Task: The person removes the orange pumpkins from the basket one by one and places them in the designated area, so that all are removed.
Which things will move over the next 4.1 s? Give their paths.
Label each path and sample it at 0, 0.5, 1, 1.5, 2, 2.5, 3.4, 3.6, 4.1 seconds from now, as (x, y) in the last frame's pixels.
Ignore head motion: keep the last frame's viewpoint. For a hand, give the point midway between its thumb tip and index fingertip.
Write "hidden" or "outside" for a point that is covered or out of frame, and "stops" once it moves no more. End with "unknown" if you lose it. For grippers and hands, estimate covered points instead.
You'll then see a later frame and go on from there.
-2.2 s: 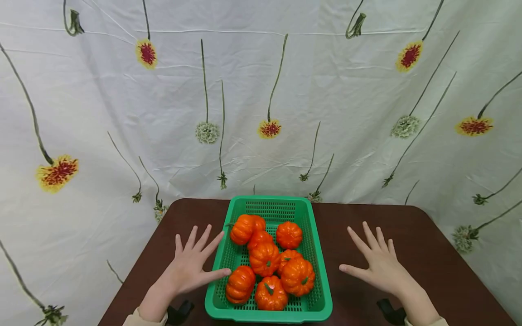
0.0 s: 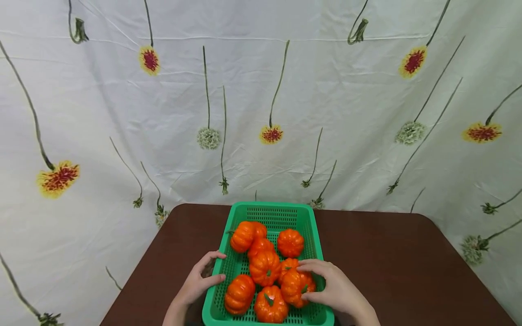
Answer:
small orange pumpkin: (297, 288) (297, 288) (297, 286) (297, 284) (301, 268) (324, 246) (343, 247) (343, 249) (345, 253)
right hand: (287, 281) (287, 285) (286, 284) (285, 279) (295, 261) (321, 242) (341, 243) (342, 246) (342, 249)

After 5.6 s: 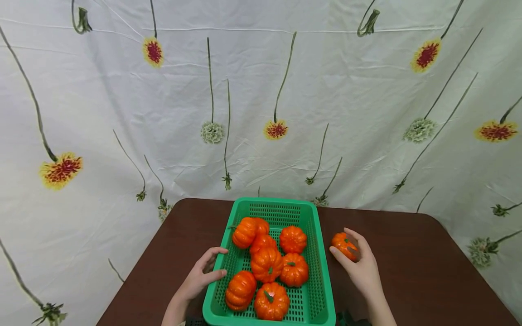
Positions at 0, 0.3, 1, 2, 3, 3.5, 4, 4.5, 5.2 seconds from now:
small orange pumpkin: (267, 264) (267, 264) (267, 264) (266, 266) (267, 263) (269, 256) (294, 235) (327, 226) (361, 230)
right hand: (326, 236) (307, 243) (263, 256) (255, 266) (260, 260) (264, 250) (292, 231) (327, 227) (360, 233)

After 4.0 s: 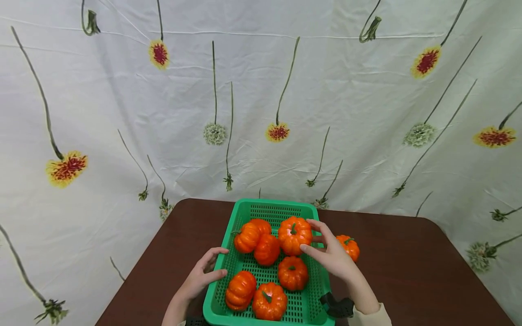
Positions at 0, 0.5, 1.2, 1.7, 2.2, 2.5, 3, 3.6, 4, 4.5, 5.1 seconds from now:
small orange pumpkin: (295, 235) (327, 227) (361, 232) (375, 241) (376, 249) (374, 252) stops
right hand: (293, 232) (327, 228) (359, 236) (372, 245) (374, 252) (373, 254) (370, 254) (374, 240) (341, 231) (288, 253) (270, 281)

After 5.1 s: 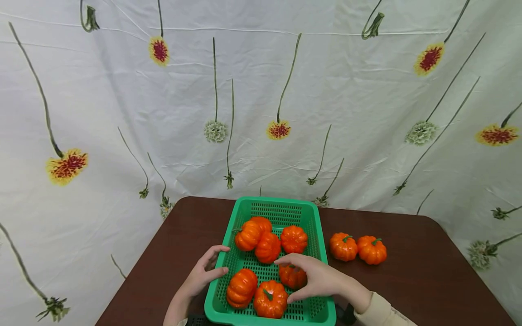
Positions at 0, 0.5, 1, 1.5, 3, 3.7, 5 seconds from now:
small orange pumpkin: (270, 300) (270, 300) (270, 300) (272, 299) (328, 242) (391, 235) (406, 260)
right hand: (271, 279) (262, 288) (263, 296) (264, 294) (326, 241) (386, 242) (400, 260)

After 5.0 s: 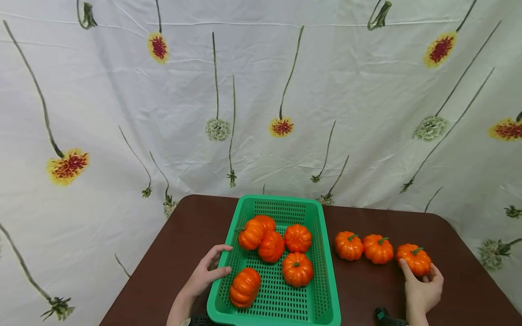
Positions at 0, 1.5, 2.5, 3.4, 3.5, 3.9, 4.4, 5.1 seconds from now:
small orange pumpkin: (251, 235) (251, 235) (251, 235) (252, 235) (252, 235) (252, 235) (255, 232) (278, 216)
right hand: (408, 260) (392, 233) (290, 198) (241, 228) (241, 229) (241, 234) (245, 229) (272, 212)

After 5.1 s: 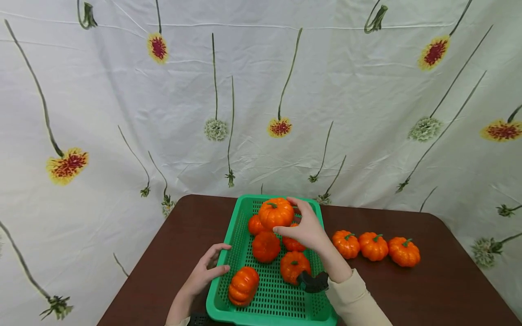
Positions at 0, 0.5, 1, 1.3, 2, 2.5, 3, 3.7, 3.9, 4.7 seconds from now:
small orange pumpkin: (277, 215) (317, 219) (347, 239) (356, 254) (354, 272) (351, 275) stops
right hand: (270, 211) (312, 219) (342, 238) (351, 253) (348, 271) (346, 274) (350, 268) (326, 246) (311, 248) (283, 266)

